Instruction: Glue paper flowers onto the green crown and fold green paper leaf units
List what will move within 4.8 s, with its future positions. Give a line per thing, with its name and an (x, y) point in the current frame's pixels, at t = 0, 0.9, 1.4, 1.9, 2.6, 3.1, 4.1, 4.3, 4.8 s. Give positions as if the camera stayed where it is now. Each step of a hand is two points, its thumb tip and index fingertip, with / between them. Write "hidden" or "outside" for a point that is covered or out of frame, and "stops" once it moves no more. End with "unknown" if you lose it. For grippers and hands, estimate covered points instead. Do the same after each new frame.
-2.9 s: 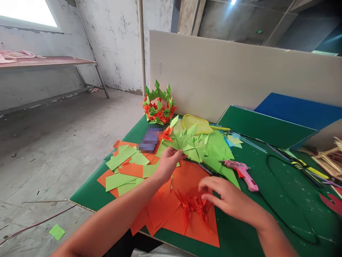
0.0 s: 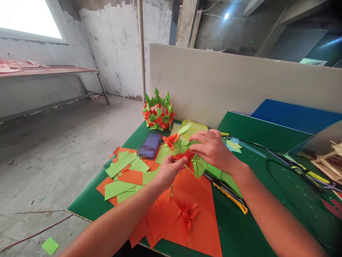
green paper crown with few flowers: (186, 148) (194, 148) (192, 147) (190, 146) stops
pink glue gun: (241, 176) (241, 176) (241, 176) (242, 174) (243, 146) (208, 140) (213, 144) (222, 140) (244, 149)
orange paper flower: (185, 157) (183, 147) (203, 161) (203, 157) (204, 158) (204, 160) (204, 159) stops
left hand: (187, 157)/(187, 153) (183, 152)/(182, 154) (186, 155)/(181, 153) (185, 154)/(178, 150) (187, 156)/(177, 152) (186, 157)/(174, 157) (186, 156)/(173, 160) stops
right hand: (192, 149)/(193, 153) (210, 152)/(205, 151) (235, 158)/(241, 152) (239, 183)/(245, 182) (234, 162)/(238, 154) (212, 146)/(214, 140) (219, 151)/(219, 144) (225, 149)/(226, 141) (247, 161)/(245, 155)

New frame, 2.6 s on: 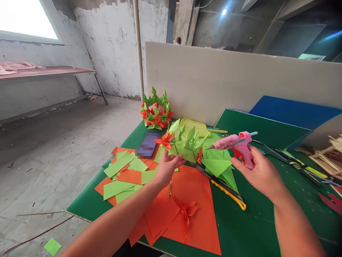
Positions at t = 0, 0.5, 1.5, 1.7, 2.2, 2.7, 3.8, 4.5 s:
green paper crown with few flowers: (187, 144) (184, 146) (185, 145) (186, 145) (185, 144) (186, 144) (186, 146) (180, 144)
pink glue gun: (239, 143) (204, 138) (209, 142) (218, 138) (241, 146) (249, 164) (252, 165) (252, 165)
orange paper flower: (185, 211) (185, 211) (185, 211) (185, 211) (185, 211) (185, 211) (184, 200) (180, 154)
left hand: (184, 155)/(174, 151) (183, 155)/(171, 155) (183, 155)/(170, 158) (183, 154)/(169, 158) (182, 154)/(168, 158) (182, 154)/(168, 158) (183, 155)/(176, 154) (186, 158)/(181, 151)
right hand: (231, 159)/(235, 151) (209, 144)/(210, 137) (215, 148)/(215, 141) (222, 146)/(222, 138) (244, 158)/(242, 152) (252, 165)/(252, 170) (192, 196)/(190, 200) (187, 150)/(189, 154)

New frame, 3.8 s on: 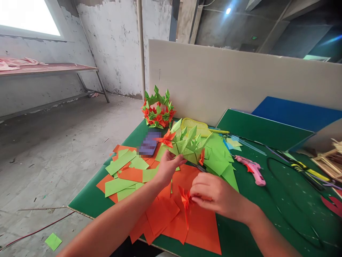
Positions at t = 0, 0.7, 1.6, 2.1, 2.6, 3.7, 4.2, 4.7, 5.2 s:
green paper crown with few flowers: (189, 145) (183, 142) (183, 143) (184, 143) (185, 142) (206, 115) (195, 126) (192, 126) (192, 128)
orange paper flower: (202, 157) (201, 162) (202, 163) (204, 163) (204, 165) (220, 125) (208, 130) (205, 132) (206, 133)
orange paper flower: (186, 199) (183, 153) (184, 155) (185, 155) (186, 154) (203, 120) (198, 134) (196, 136) (197, 138)
green paper square: (217, 165) (217, 165) (217, 165) (217, 165) (217, 165) (217, 165) (217, 165) (220, 161) (222, 157)
left hand: (185, 154)/(178, 153) (189, 158)/(183, 151) (187, 155)/(183, 154) (188, 156)/(183, 153) (188, 156)/(182, 153) (201, 122)/(196, 118) (183, 121)/(185, 123) (177, 126)/(174, 126) (187, 137)/(185, 129)
right hand: (194, 195)/(192, 199) (190, 149)/(192, 153) (187, 151)/(188, 153) (191, 149)/(189, 151) (193, 147)/(191, 150) (233, 156)/(232, 147) (230, 167)/(219, 158) (227, 167)/(222, 158) (230, 159)/(228, 156)

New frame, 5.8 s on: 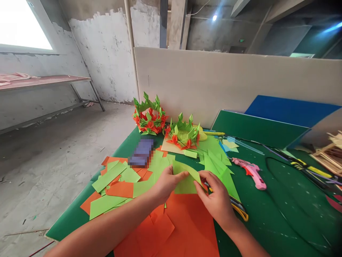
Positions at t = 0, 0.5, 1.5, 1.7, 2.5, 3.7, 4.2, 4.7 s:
green paper square: (186, 178) (191, 200) (186, 194) (190, 193) (188, 187) (181, 174) (183, 178) (182, 179)
left hand: (192, 172)/(187, 170) (187, 189)/(188, 192) (191, 192)/(188, 181) (192, 194)/(188, 185) (191, 188)/(181, 177) (185, 174)/(177, 168) (184, 174)/(180, 166) (182, 172)/(178, 162)
right hand: (199, 181)/(195, 178) (200, 194)/(201, 198) (190, 197)/(197, 199) (191, 197)/(199, 201) (194, 194)/(190, 190) (201, 179)/(199, 184) (200, 183)/(200, 181) (199, 189)/(196, 180)

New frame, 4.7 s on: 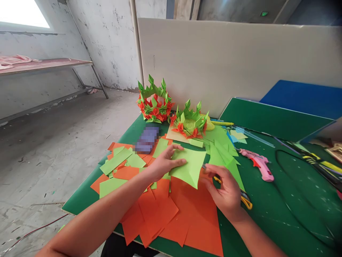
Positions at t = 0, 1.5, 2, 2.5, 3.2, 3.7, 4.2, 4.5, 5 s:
green paper square: (189, 166) (193, 166) (196, 171) (199, 170) (201, 170) (200, 171) (200, 171) (197, 168) (190, 161)
left hand: (188, 160)/(184, 150) (189, 159)/(186, 158) (194, 165)/(187, 162) (195, 166)/(189, 163) (193, 165)/(188, 165) (193, 163)/(187, 165) (186, 164)/(185, 165) (184, 162)/(185, 164) (178, 155)/(178, 157)
right hand: (205, 177)/(203, 168) (193, 175)/(189, 174) (197, 172)/(192, 165) (198, 171)/(194, 163) (199, 172)/(197, 166) (198, 171)/(196, 167) (188, 174)/(188, 176) (196, 170)/(196, 179) (227, 158)/(222, 161)

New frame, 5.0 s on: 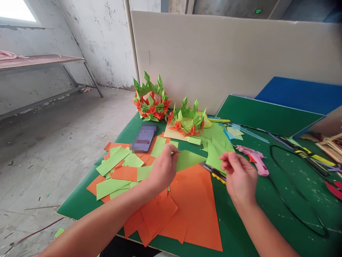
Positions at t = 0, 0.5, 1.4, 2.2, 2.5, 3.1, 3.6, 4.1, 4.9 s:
green paper square: (188, 159) (192, 162) (222, 150) (211, 158) (198, 168) (196, 170) (199, 176) (203, 171) (199, 170)
left hand: (176, 153)/(177, 155) (192, 167)/(184, 157) (182, 151)/(178, 148) (188, 161)/(187, 158) (184, 157)/(183, 152) (181, 163)/(184, 158) (183, 165)/(184, 166) (185, 177)/(194, 169) (193, 168)/(193, 165)
right hand: (225, 155)/(220, 159) (191, 172)/(190, 177) (220, 157)/(217, 162) (203, 167)/(201, 167) (204, 171)/(204, 151) (208, 166)/(211, 158) (210, 172)/(210, 168) (212, 173)/(212, 166) (206, 171)/(205, 162)

